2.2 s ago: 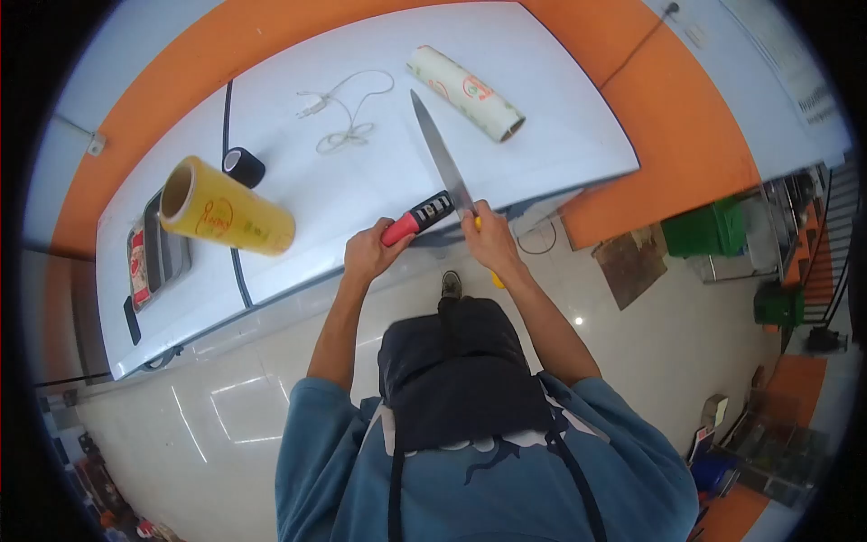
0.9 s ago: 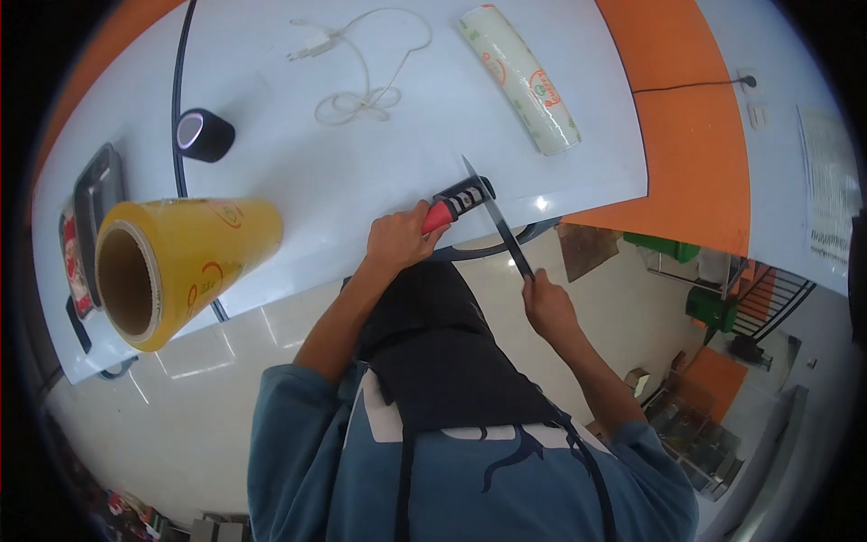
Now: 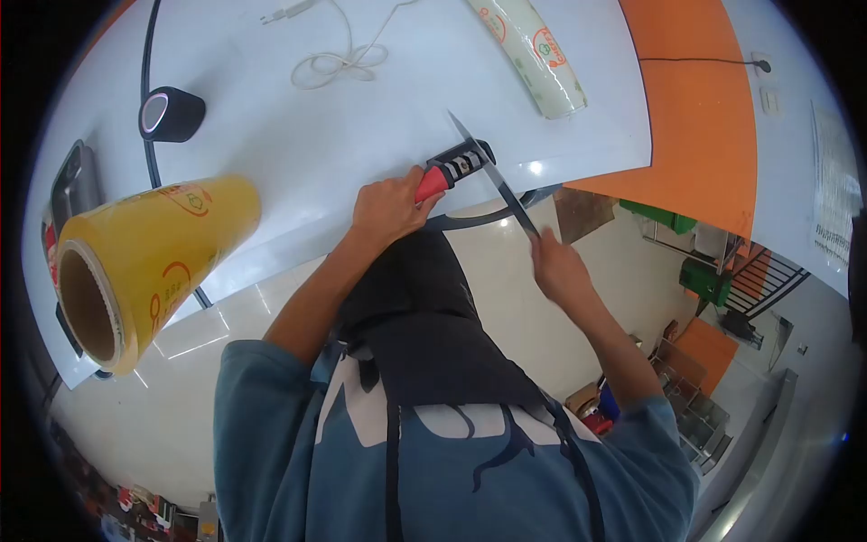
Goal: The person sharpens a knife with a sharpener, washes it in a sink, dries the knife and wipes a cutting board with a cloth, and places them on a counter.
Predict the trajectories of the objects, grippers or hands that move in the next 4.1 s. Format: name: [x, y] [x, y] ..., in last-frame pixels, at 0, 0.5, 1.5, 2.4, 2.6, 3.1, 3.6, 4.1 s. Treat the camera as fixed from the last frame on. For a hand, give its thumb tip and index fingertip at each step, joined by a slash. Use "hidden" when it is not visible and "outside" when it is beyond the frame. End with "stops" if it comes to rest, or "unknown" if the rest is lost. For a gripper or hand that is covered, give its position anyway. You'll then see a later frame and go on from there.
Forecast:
yellow-handled chef's knife: [512, 201] [518, 216] [474, 131] [520, 218] [472, 124] [491, 161] [523, 224] [517, 213]
right hand: [533, 240]/[543, 244] [534, 257]/[543, 257] [490, 175]/[501, 177] [537, 264]/[545, 264] [487, 164]/[498, 164] [506, 200]/[514, 201] [540, 269]/[548, 268] [532, 257]/[541, 255]

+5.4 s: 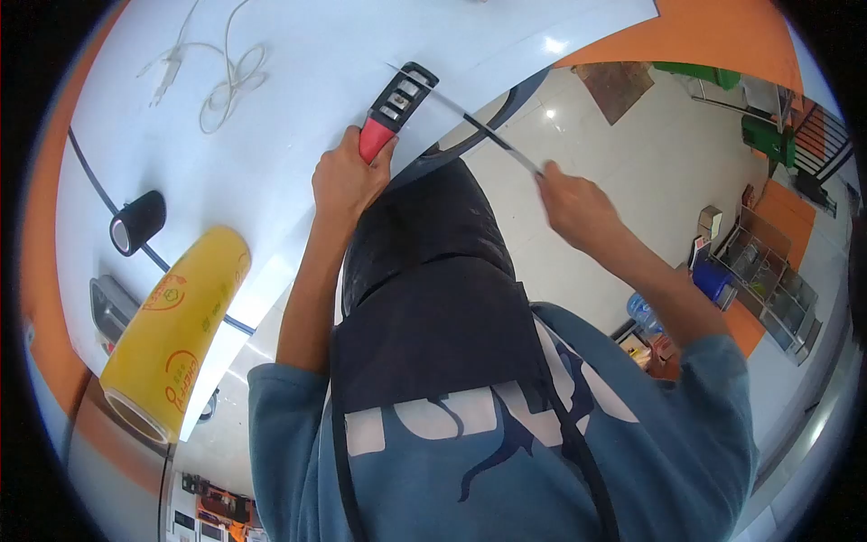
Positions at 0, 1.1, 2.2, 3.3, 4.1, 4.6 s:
yellow-handled chef's knife: [496, 138] [388, 62] [369, 55] [433, 87] [369, 56] [390, 63]
right hand: [539, 188]/[549, 181] [435, 109]/[441, 95] [413, 89]/[426, 81] [484, 133]/[491, 120] [409, 81]/[421, 75] [427, 96]/[441, 90]

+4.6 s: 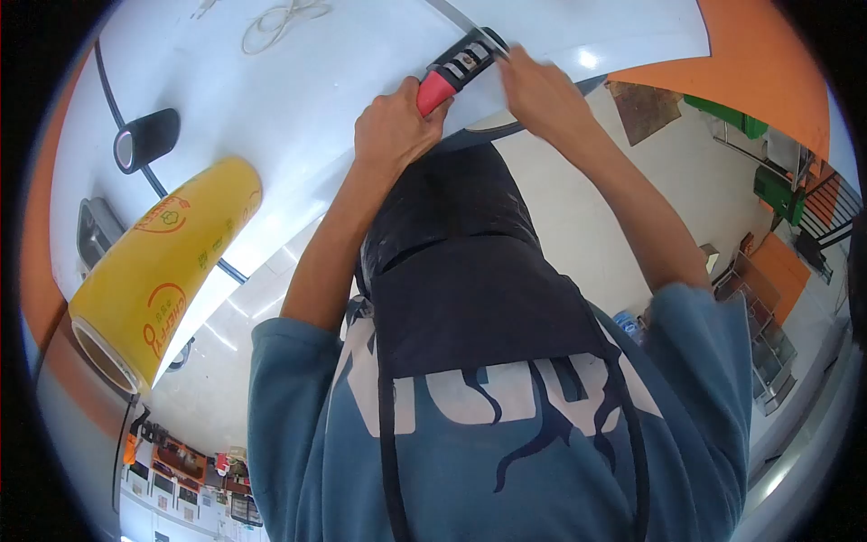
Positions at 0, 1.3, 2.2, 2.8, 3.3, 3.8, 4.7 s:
yellow-handled chef's knife: [470, 26] [459, 19] [569, 131] outside [566, 97] [596, 100] [460, 19]
right hand: [500, 67]/[512, 66] [505, 68]/[516, 65] [597, 176]/[603, 173] [603, 4]/[592, 10] [584, 137]/[569, 158] [615, 137]/[587, 153] [508, 67]/[514, 65]

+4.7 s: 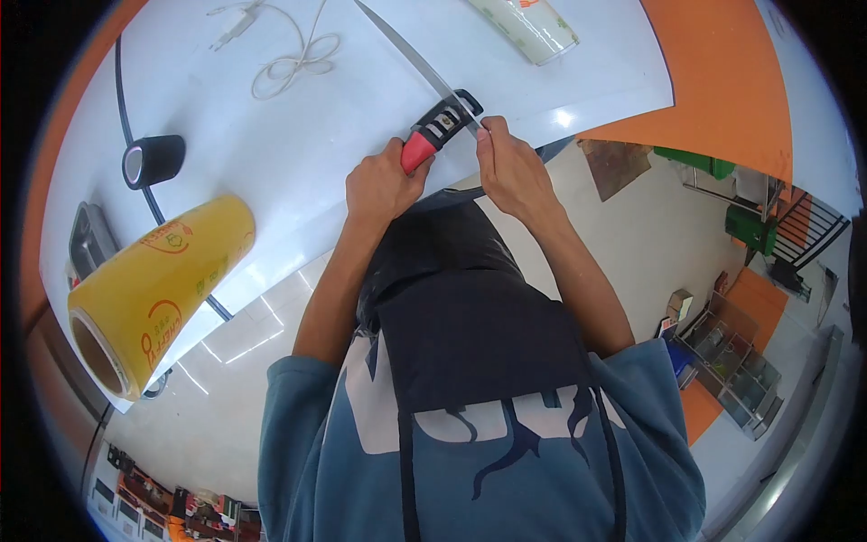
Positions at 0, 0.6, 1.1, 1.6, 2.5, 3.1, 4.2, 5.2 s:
yellow-handled chef's knife: [446, 89] [434, 88] [424, 85] [430, 90] [505, 180] [518, 185] stops
left hand: [430, 160]/[400, 159] [429, 158]/[401, 158] [424, 158]/[399, 159] [422, 161]/[397, 160] [410, 160]/[396, 161] [411, 160]/[400, 160] [412, 159]/[399, 160] [403, 167]/[395, 162]
right hand: [484, 135]/[489, 133] [467, 138]/[480, 140] [453, 124]/[467, 126] [467, 130]/[479, 132] [545, 224]/[547, 223] [556, 226]/[558, 224] [549, 229]/[559, 227] [545, 224]/[556, 213]

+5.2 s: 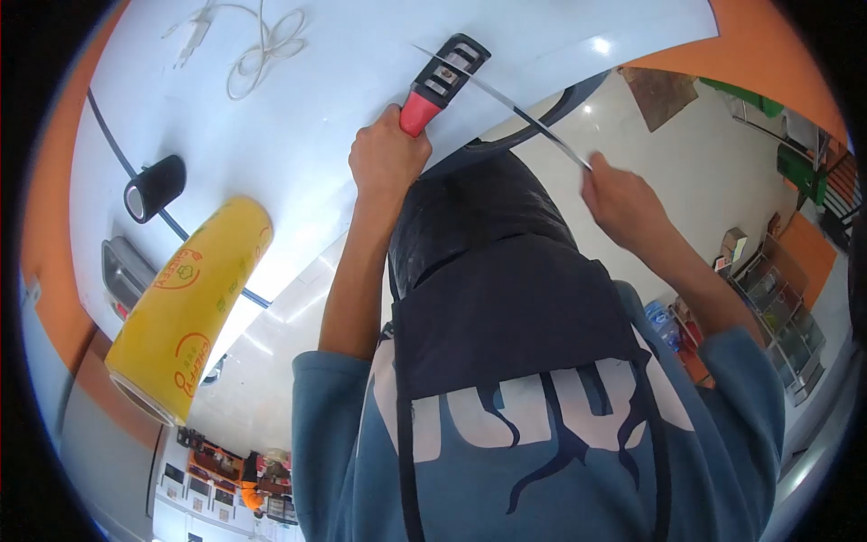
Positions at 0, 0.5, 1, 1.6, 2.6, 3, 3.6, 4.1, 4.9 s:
yellow-handled chef's knife: [547, 133] [519, 109] [518, 114] [552, 133] [431, 49] [406, 46] [384, 36] [393, 42] [570, 183]
right hand: [581, 182]/[593, 167] [564, 161]/[572, 151] [560, 169]/[568, 159] [591, 184]/[600, 172] [487, 97]/[494, 82] [454, 86]/[467, 73] [435, 73]/[452, 59] [438, 79]/[455, 66] [595, 223]/[608, 220]

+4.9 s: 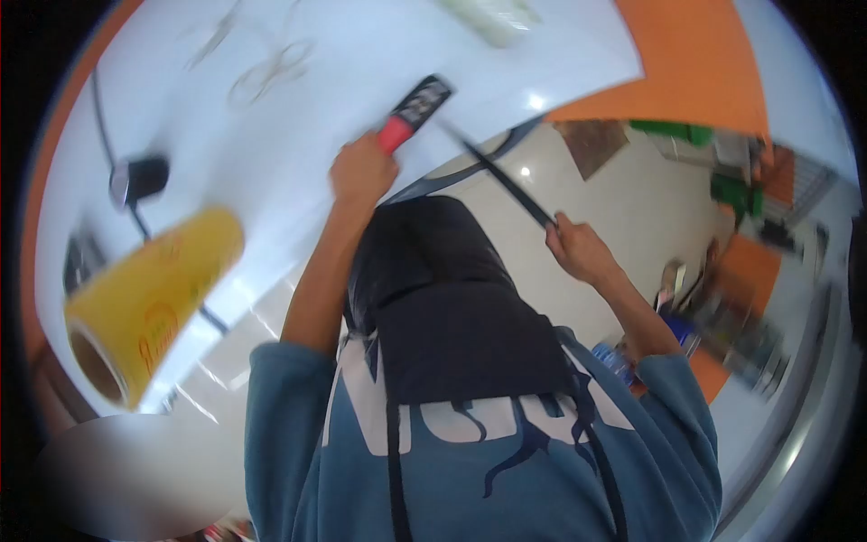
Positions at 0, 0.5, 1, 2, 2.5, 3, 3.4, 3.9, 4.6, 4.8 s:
yellow-handled chef's knife: [523, 198] [626, 332] [620, 438] [537, 446] [566, 456] [581, 443] [591, 434] [631, 408] [718, 322] [744, 284]
red and black knife sharpener: [408, 118] [394, 128] [586, 300] [612, 420] [629, 429] [637, 423] [636, 429] [634, 431] hidden hidden
left hand: [383, 155]/[377, 147] [416, 166]/[396, 166] [584, 327]/[580, 323] [616, 431]/[615, 426] [630, 439]/[630, 435] [642, 430]/[641, 426] [644, 430]/[650, 425] [634, 367]/[632, 365] [715, 316]/[712, 315] [742, 294]/[739, 291]
right hand: [548, 229]/[559, 228] [612, 357]/[597, 354] [611, 448]/[604, 442] [540, 445]/[538, 441] [565, 457]/[564, 456] [584, 444]/[581, 445] [589, 443]/[585, 445] [631, 411]/[627, 413] [717, 326]/[715, 324] [742, 288]/[741, 285]

